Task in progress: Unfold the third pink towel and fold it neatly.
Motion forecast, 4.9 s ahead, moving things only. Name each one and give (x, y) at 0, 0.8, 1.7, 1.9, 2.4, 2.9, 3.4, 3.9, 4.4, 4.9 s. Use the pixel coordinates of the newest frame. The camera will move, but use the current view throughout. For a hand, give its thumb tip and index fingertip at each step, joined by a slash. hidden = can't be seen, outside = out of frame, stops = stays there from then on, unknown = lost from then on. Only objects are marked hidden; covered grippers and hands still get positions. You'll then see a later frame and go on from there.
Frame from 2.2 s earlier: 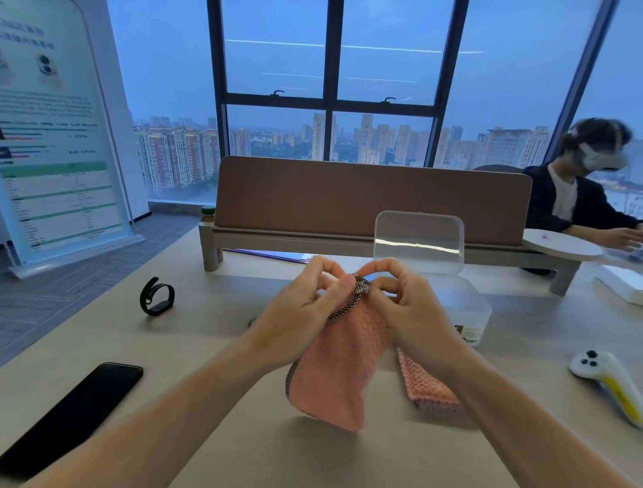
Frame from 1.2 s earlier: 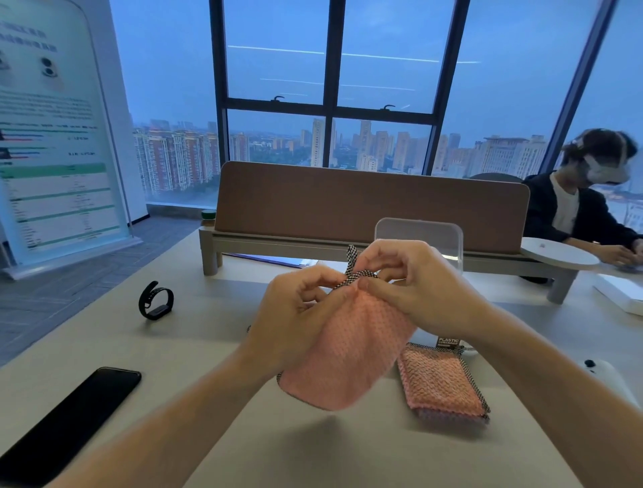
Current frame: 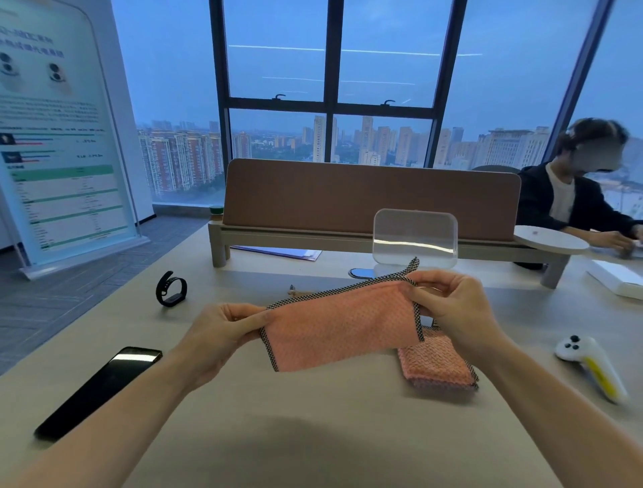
pink towel with checkered trim: (342, 324) (336, 335) (316, 361) (310, 362) (336, 355) (370, 369) (367, 361) (372, 346) (449, 316) (459, 331)
left hand: (272, 316)/(278, 317) (267, 318)/(259, 302) (311, 373)/(303, 334) (287, 355)/(274, 337) (323, 319)/(310, 311) (377, 350)/(363, 334) (347, 333)/(342, 325) (360, 333)/(354, 330) (432, 311)/(411, 293) (414, 321)/(408, 307)
right hand: (404, 288)/(404, 280) (409, 313)/(412, 304) (326, 373)/(337, 338) (324, 376)/(340, 338) (327, 370)/(344, 333) (411, 354)/(399, 344) (379, 376)/(377, 355) (384, 370)/(376, 353) (441, 304)/(441, 299) (453, 327)/(465, 297)

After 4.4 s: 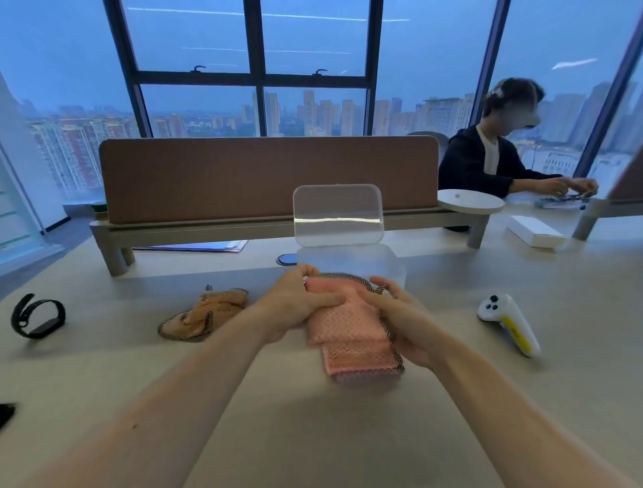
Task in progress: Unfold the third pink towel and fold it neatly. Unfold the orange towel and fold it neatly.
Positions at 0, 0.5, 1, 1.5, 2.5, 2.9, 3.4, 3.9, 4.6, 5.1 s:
pink towel with checkered trim: (345, 312) (367, 323) (357, 330) (328, 347) stops
orange towel with checkered trim: (206, 314) (206, 314) (206, 314) (225, 313) (214, 338) (245, 346) (247, 372) (210, 358) (240, 331) (220, 310)
left hand: (347, 298)/(327, 280) (334, 309)/(327, 295) (338, 323)/(320, 326) (229, 316)/(220, 311) (211, 280)/(210, 277) (206, 292)/(204, 295) (226, 371)/(227, 367) (214, 277)/(202, 265) (247, 334)/(248, 330) (187, 310)/(176, 334)
right hand: (355, 290)/(361, 281) (376, 309)/(386, 275) (372, 325)/(387, 297) (360, 331)/(358, 304) (220, 289)/(218, 299) (253, 280)/(254, 280) (247, 332)/(252, 313) (224, 283)/(226, 286) (267, 241)/(260, 241) (263, 300)/(267, 291)

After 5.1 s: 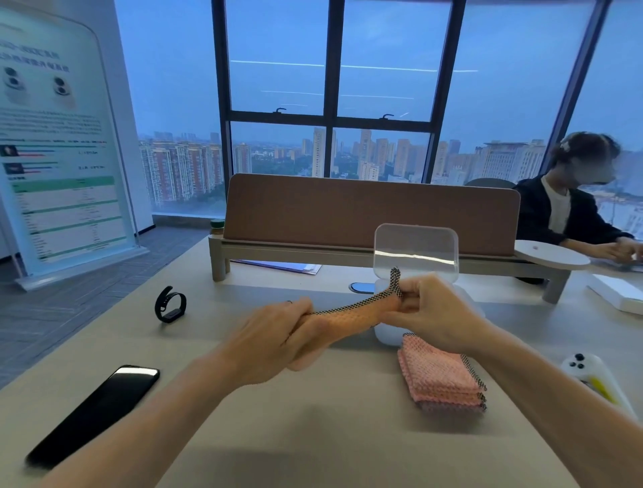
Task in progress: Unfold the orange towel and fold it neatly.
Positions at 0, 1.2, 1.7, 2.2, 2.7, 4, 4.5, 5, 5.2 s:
orange towel with checkered trim: (347, 320) (326, 422) (324, 417) (326, 412) (326, 379) (308, 391) (321, 382) (331, 386) (327, 388)
left hand: (325, 316)/(313, 333) (279, 333)/(274, 324) (291, 415)/(295, 390) (262, 453)/(259, 449) (269, 349)/(268, 355) (278, 357)/(280, 364) (317, 332)/(312, 327) (330, 345)/(334, 338) (338, 372)/(344, 360)
right hand: (376, 318)/(379, 311) (370, 342)/(379, 312) (349, 402)/(344, 365) (414, 461)/(397, 455) (380, 347)/(381, 354) (306, 408)/(317, 358) (344, 404)/(340, 371) (349, 392)/(364, 365) (340, 398)/(360, 378)

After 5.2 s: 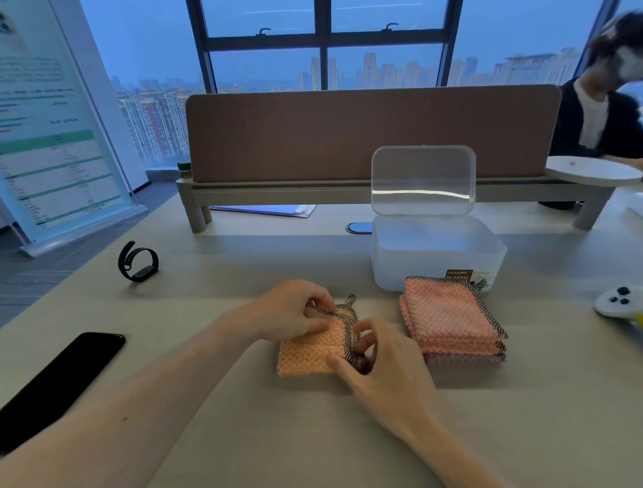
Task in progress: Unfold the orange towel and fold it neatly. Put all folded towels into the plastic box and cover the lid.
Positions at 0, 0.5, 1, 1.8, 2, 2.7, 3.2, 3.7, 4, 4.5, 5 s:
pink towel with checkered trim: (450, 310) (450, 310) (450, 310) (450, 310) (450, 310) (450, 310) (450, 310) (450, 310) (450, 310) (450, 310) (476, 343)
orange towel with checkered trim: (314, 344) (316, 344) (320, 342) (323, 344) (324, 346) (323, 341) (322, 340) (407, 264) (443, 297) (447, 305) (444, 302)
left hand: (328, 325)/(335, 311) (341, 316)/(334, 310) (332, 304)/(330, 302) (348, 307)/(344, 305) (351, 303)/(342, 300) (330, 295)/(316, 299) (324, 317)/(302, 318) (408, 223)/(392, 234) (424, 266)/(407, 254) (427, 284)/(405, 273) (435, 287)/(430, 294)
right hand: (326, 359)/(351, 333) (334, 362)/(354, 371) (349, 346)/(357, 360) (357, 349)/(364, 370) (358, 347)/(366, 369) (338, 317)/(350, 303) (348, 313)/(348, 301) (419, 236)/(424, 232) (454, 269)/(464, 252) (467, 273)/(485, 249) (471, 289)/(465, 294)

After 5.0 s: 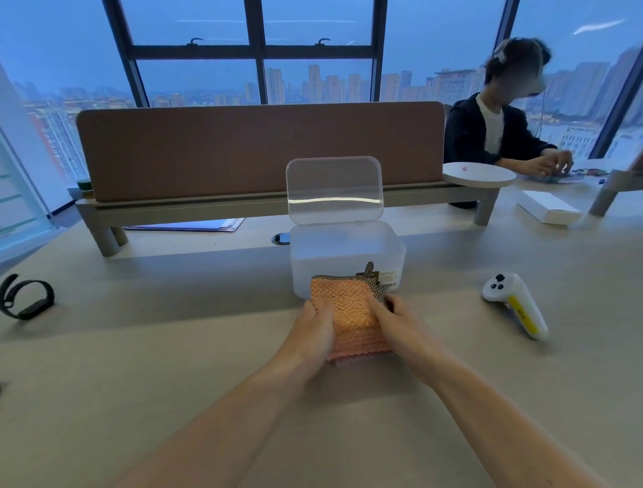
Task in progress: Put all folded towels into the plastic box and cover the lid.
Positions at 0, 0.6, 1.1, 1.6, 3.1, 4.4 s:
pink towel with checkered trim: (359, 342) (363, 346) (357, 332) hidden (328, 248) hidden
orange towel with checkered trim: (348, 305) (359, 308) (356, 291) (331, 324) (327, 226) (276, 275)
stack of folded towels: (360, 351) (364, 354) (355, 338) (338, 288) (329, 256) (271, 305)
left hand: (333, 292)/(335, 299) (369, 303)/(357, 309) (336, 286)/(338, 268) (307, 325)/(304, 273) (323, 228)/(304, 209) (252, 277)/(259, 265)
right hand: (367, 290)/(368, 295) (377, 311)/(372, 299) (373, 285)/(362, 289) (345, 336)/(344, 299) (337, 233)/(339, 232) (277, 278)/(289, 284)

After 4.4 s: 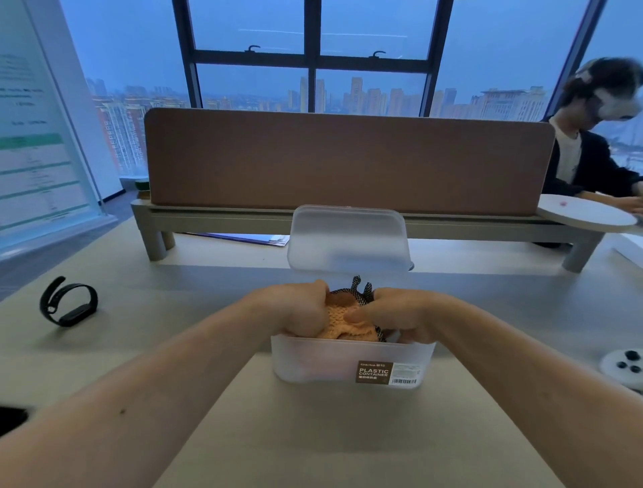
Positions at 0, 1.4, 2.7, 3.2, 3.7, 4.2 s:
orange towel with checkered trim: (345, 317) (337, 322) (317, 319) (319, 323) (319, 323) hidden
stack of folded towels: (337, 354) (330, 359) (313, 359) stops
clear plastic box with hinged lid: (352, 342) (352, 342) (352, 342) (352, 342) (354, 314) (354, 337)
left hand: (316, 316)/(322, 299) (304, 330)/(325, 309) (296, 304)/(272, 299) (321, 309)/(313, 289) (252, 205)/(287, 226) (300, 308)/(291, 273)
right hand: (345, 320)/(354, 326) (351, 344)/(341, 304) (335, 319)/(342, 278) (350, 308)/(350, 275) (462, 207)/(414, 239) (413, 325)/(425, 295)

